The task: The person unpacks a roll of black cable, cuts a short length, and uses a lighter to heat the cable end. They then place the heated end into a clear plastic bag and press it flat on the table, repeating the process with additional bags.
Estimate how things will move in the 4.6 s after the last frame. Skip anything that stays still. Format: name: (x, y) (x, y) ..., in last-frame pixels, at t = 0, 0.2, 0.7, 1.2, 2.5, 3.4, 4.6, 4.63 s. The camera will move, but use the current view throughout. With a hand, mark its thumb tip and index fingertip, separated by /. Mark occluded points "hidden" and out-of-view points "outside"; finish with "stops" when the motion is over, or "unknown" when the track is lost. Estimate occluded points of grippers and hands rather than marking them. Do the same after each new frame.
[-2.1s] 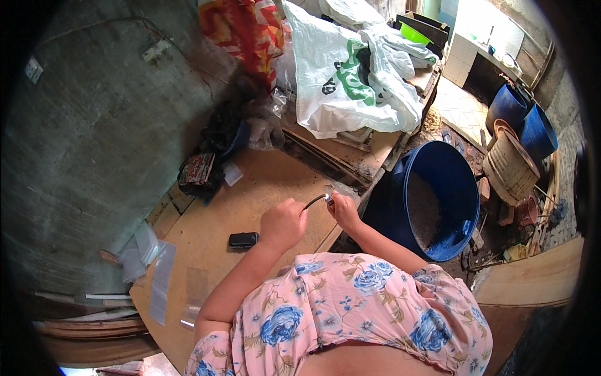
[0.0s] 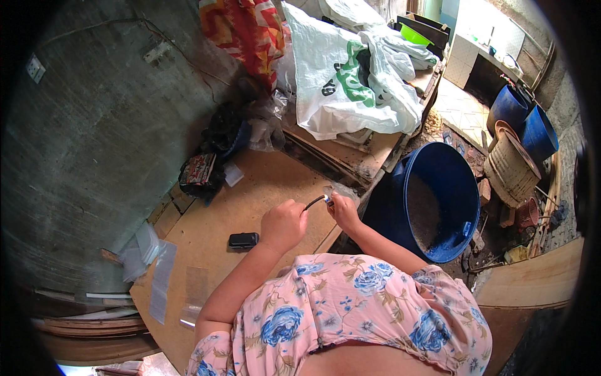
curved black cable piece: (312, 203) (312, 203) (312, 203) (312, 201) (343, 203) (334, 206) stops
yellow lighter: (330, 202) (330, 202) (330, 202) (330, 201) (360, 160) hidden (365, 157) (365, 157)
black phone: (243, 240) (243, 240) (243, 240) (243, 240) (243, 240) (243, 240) (199, 220) (199, 219)
long clear plastic bag: (195, 296) (195, 296) (195, 296) (195, 296) (195, 296) (195, 296) (205, 305) (204, 304)
left hand: (304, 215)/(303, 212) (306, 214)/(303, 213) (306, 214)/(304, 212) (306, 213)/(304, 212) (338, 215)/(336, 208) (322, 251)/(342, 252) (217, 321)/(192, 307) (218, 321)/(193, 308)
right hand: (332, 193)/(330, 210) (333, 193)/(330, 210) (334, 193)/(331, 210) (334, 191)/(331, 210) (362, 163)/(363, 154) (328, 151)/(326, 144) (208, 232)/(210, 210) (208, 232)/(209, 210)

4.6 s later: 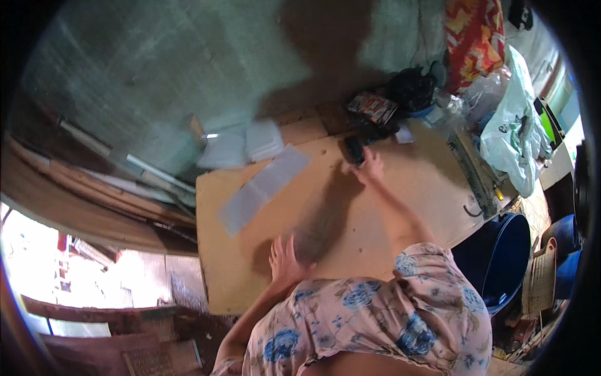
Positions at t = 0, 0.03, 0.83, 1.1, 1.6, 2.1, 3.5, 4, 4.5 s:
black phone: (354, 150) (354, 149) (484, 107) (489, 120) (467, 119) hidden hidden hidden hidden
long clear plastic bag: (312, 240) (311, 238) (311, 236) (310, 236) (317, 235) (330, 187) (347, 210) (324, 196) (334, 222)
long clear plastic bag: hidden hidden hidden hidden hidden hidden hidden (341, 180) (383, 165)
left hand: (311, 263)/(290, 235) (311, 264)/(291, 236) (295, 267)/(284, 249) (294, 265)/(284, 247) (296, 251)/(289, 243) (329, 206)/(328, 205) (353, 213)/(352, 214) (304, 182)/(309, 186) (326, 197)/(320, 201)
right hand: (352, 167)/(366, 148) (351, 167)/(364, 148) (478, 121)/(489, 119) (483, 127)/(494, 125) (465, 131)/(472, 119) (430, 130)/(422, 130) (357, 200)/(352, 212) (361, 185)/(371, 172) (384, 175)/(383, 174)

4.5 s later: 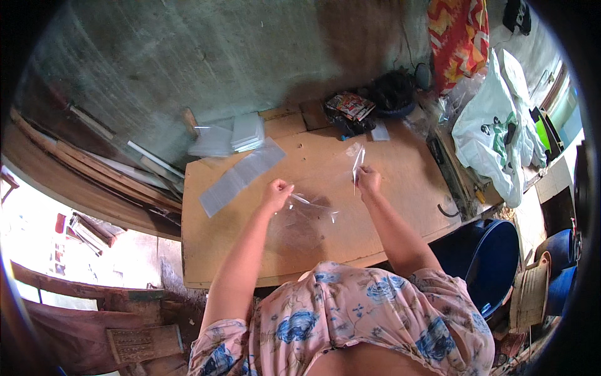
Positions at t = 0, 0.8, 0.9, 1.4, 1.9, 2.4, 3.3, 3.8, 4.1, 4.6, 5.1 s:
long clear plastic bag: (302, 211) (295, 225) (295, 226) (291, 230) (277, 224) (282, 222) stops
long clear plastic bag: (357, 162) (350, 195) (349, 198) (358, 214) (354, 207) (359, 207) (359, 207) (359, 207) (359, 207) (359, 207) hidden
small clear plastic bags: (379, 132) (379, 132) (379, 132) (379, 132) (379, 132) (379, 132) (379, 133) (383, 135) (391, 139) (396, 167) (396, 193)
left hand: (294, 187)/(289, 190) (324, 225)/(313, 196) (323, 226)/(309, 194) (314, 225)/(310, 199) (295, 221)/(281, 201) (295, 221)/(282, 201) (290, 228)/(279, 204) (290, 227)/(278, 205) unknown
right hand: (354, 170)/(354, 170) (340, 198)/(336, 192) (341, 202)/(339, 197) (338, 217)/(335, 206) (329, 208)/(333, 189) (366, 181)/(371, 169) (379, 146)/(385, 134) (387, 146)/(387, 141) (401, 142)/(399, 139) (406, 166)/(403, 162) (395, 188)/(392, 183)

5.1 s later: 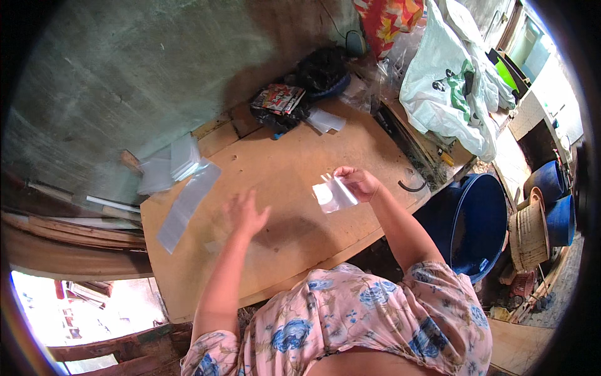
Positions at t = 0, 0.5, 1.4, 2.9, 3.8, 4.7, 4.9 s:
long clear plastic bag: (246, 240) (246, 240) (246, 240) (264, 218) (269, 219) (269, 217) (271, 214)
small clear plastic bags: (334, 194) (337, 190) (344, 177) (360, 164) stops
left hand: (269, 210)/(254, 190) (325, 190)/(325, 189) (336, 182)/(337, 181) (297, 207)/(295, 196) (305, 205)/(301, 192) stops
right hand: (341, 181)/(335, 176) (352, 167)/(350, 167) (360, 171)/(359, 170) (313, 191)/(314, 185) (325, 182)/(323, 174) (356, 223)/(357, 211) (357, 215)/(361, 200)

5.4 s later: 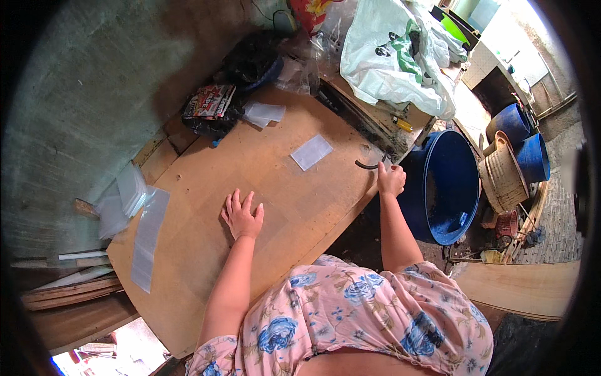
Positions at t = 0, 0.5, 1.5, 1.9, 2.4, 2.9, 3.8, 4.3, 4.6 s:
curved black cable piece: (368, 167) (378, 170) (265, 194) (264, 191) (345, 181) (360, 174) (327, 170) (251, 213) (230, 245)
long clear plastic bag: (230, 216) (230, 216) (230, 216) (230, 216) (230, 216) (230, 216) (216, 257) (209, 255) (212, 253)
long clear plastic bag: (302, 179) (302, 179) (302, 179) (302, 179) (302, 179) (302, 179) (281, 194) (257, 215) (248, 222)
left hand: (260, 207)/(251, 194) (261, 206)/(252, 194) (262, 206)/(253, 191) (263, 206)/(253, 191) (262, 206)/(253, 194) (288, 214)/(283, 198) (167, 285)/(165, 282) (178, 279)/(169, 268) (193, 284)/(182, 274)
right hand: (381, 163)/(394, 168) (389, 163)/(395, 162) (274, 193)/(273, 190) (275, 190)/(273, 188) (345, 173)/(346, 172) (362, 171)/(358, 168) (330, 160)/(329, 157) (254, 198)/(254, 194) (235, 232)/(234, 229)

